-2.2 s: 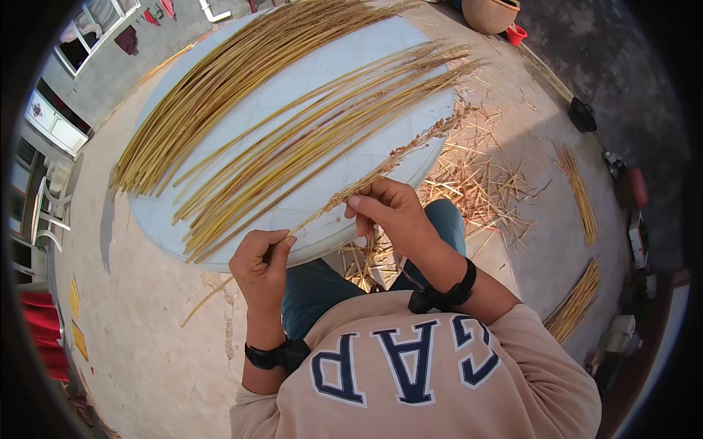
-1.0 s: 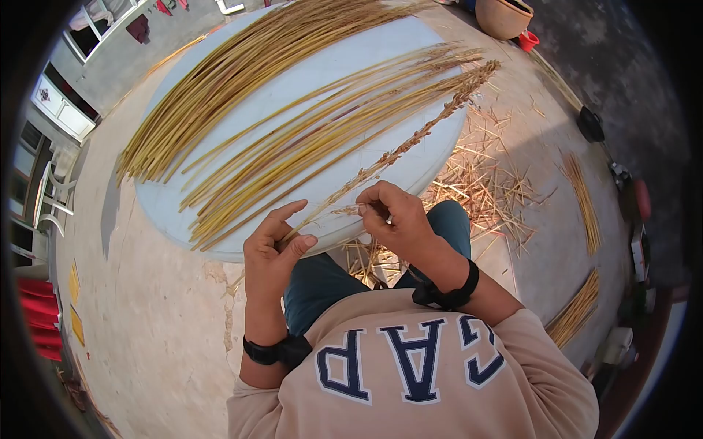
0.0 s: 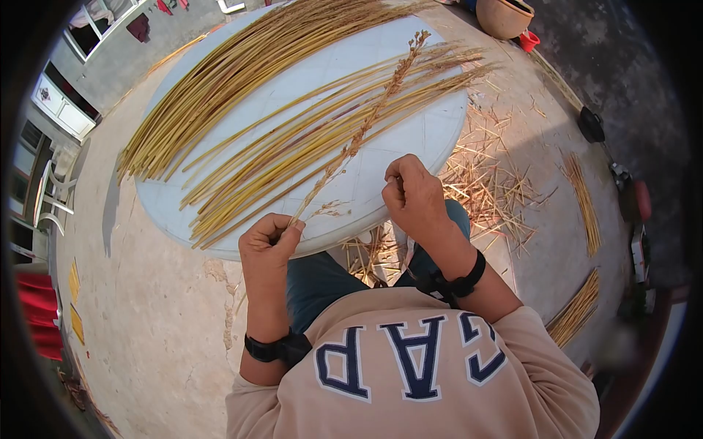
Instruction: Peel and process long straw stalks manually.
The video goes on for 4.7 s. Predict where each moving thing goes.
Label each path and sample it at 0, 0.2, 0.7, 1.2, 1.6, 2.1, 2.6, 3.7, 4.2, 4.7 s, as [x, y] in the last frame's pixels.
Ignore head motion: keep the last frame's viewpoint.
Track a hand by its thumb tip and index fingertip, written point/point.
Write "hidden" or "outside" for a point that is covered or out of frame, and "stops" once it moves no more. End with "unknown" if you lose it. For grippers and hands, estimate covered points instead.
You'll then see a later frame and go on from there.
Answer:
long straw stalk with brown seed head: [315, 191] [308, 190] [322, 195] [314, 190] [319, 196] [325, 206] [328, 209] [316, 198] [311, 194] [315, 200]
left hand: [312, 229]/[311, 229] [296, 226]/[296, 229] [306, 226]/[305, 227] [304, 228]/[303, 229] [300, 228]/[300, 231] [304, 232]/[303, 236] unknown
right hand: [376, 192]/[381, 184] [438, 135]/[435, 137] [338, 214]/[331, 216] [374, 191]/[372, 184] [387, 182]/[383, 169] [327, 227]/[322, 218] [327, 227]/[325, 220] [348, 232]/[351, 221] [361, 208]/[359, 205] [340, 225]/[346, 219]

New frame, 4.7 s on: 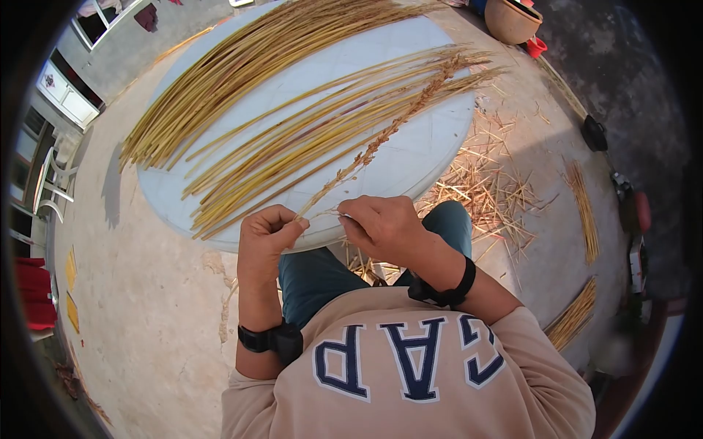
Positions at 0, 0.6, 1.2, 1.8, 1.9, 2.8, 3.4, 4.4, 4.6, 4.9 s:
long straw stalk with brown seed head: [321, 194] [335, 197] [324, 193] [322, 192] [325, 193] [330, 196] [328, 193] [317, 187] [324, 187] [334, 193]
left hand: [304, 223]/[300, 225] [314, 223]/[308, 229] [306, 223]/[300, 229] [304, 224]/[298, 229] [301, 224]/[295, 229] [307, 226]/[302, 230] [305, 226]/[299, 229] [287, 219]/[290, 219] [288, 216]/[295, 228] [300, 224]/[297, 218]
right hand: [345, 220]/[351, 214] [356, 206]/[361, 210] [356, 221]/[355, 205] [377, 185]/[383, 184] [395, 173]/[400, 168] [343, 207]/[338, 211] [396, 171]/[396, 181] [423, 151]/[422, 165] [411, 158]/[411, 165] [395, 190]/[400, 186]

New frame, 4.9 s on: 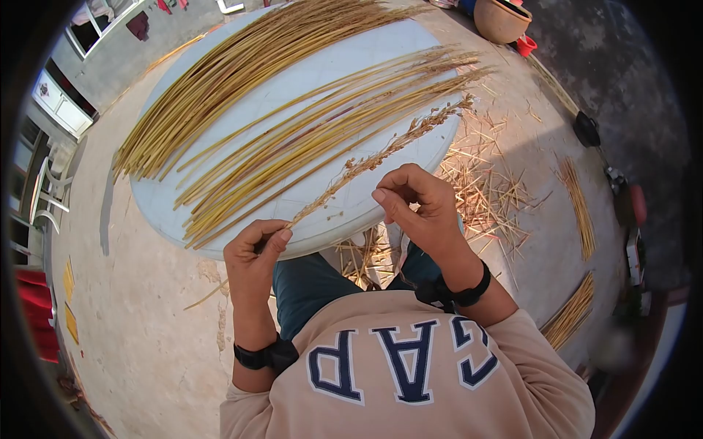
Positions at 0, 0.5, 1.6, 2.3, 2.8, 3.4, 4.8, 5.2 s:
long straw stalk with brown seed head: [320, 201] [331, 205] [291, 189] [311, 201] [299, 198] [305, 202] stops
left hand: [287, 233]/[285, 226] [293, 235]/[288, 230] [277, 230]/[273, 231] [293, 239]/[289, 240] [283, 237]/[278, 239] stops
right hand: [380, 195]/[384, 192] [353, 208]/[350, 208] [383, 178]/[388, 175] [337, 231]/[330, 224] [368, 193]/[372, 197] [338, 222]/[333, 219] [353, 218]/[343, 213] [357, 220]/[348, 215]

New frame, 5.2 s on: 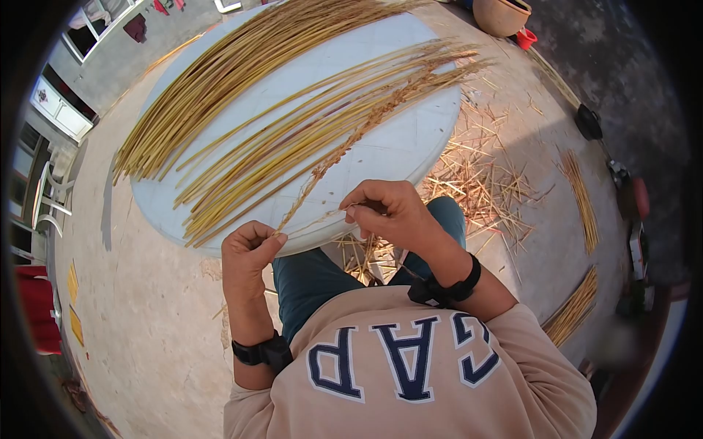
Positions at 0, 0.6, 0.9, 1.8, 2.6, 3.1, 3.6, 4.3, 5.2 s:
long straw stalk with brown seed head: [302, 198] [297, 192] [316, 196] [324, 197] [327, 201] [326, 199] [332, 199] [314, 199] [314, 210]
right hand: [354, 214]/[345, 210] [402, 160]/[401, 156] [371, 188]/[368, 183] [363, 194]/[356, 198] [363, 201]/[366, 196] [366, 193]/[365, 197] [373, 184]/[368, 188] [349, 209]/[342, 210] [343, 219]/[341, 214]

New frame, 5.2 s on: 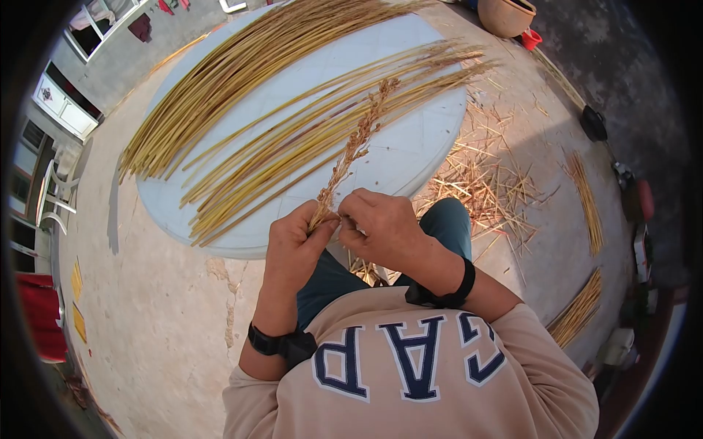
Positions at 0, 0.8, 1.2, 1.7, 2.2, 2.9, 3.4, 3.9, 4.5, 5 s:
long straw stalk with brown seed head: [321, 211] [307, 211] [310, 213] [304, 211] [309, 206] [321, 208] [336, 210] stops
left hand: [332, 223]/[328, 225] [328, 225]/[327, 224] [332, 226]/[331, 226] [327, 227]/[324, 226] [306, 211]/[313, 209] [316, 217]/[322, 221] [328, 217]/[334, 219] [329, 216]/[333, 219] [323, 219]/[326, 219] [329, 219]/[328, 218]
right hand: [350, 220]/[348, 215] [344, 232]/[343, 221] [345, 225]/[350, 218] [358, 215]/[360, 207] [352, 218]/[353, 209] [368, 194]/[382, 189] [345, 212]/[345, 214] [342, 218]/[345, 217] [352, 214]/[353, 202] [339, 219]/[347, 211]

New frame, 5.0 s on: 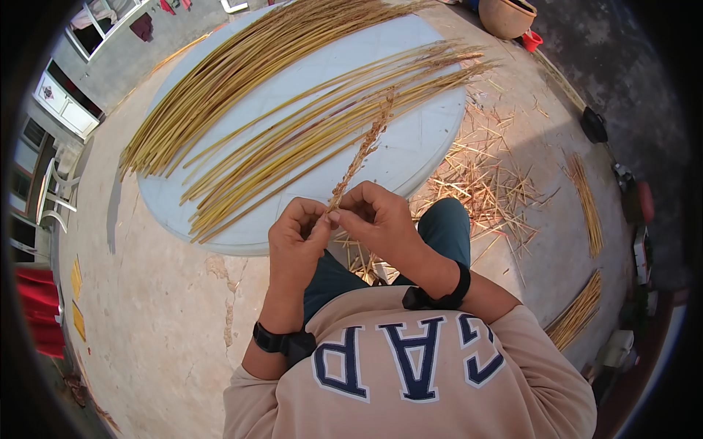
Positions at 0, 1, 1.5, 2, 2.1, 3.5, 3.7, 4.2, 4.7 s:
long straw stalk with brown seed head: [332, 207] [333, 209] [329, 209] [331, 208] [332, 208] hidden [178, 48] [360, 170] [354, 184]
right hand: [337, 215]/[345, 208] [344, 218]/[353, 213] [360, 196]/[369, 192] [341, 219]/[344, 208] [341, 220]/[344, 207] [383, 191]/[385, 130] [431, 178]/[436, 141] [380, 202]/[378, 173] [389, 212]/[380, 199]

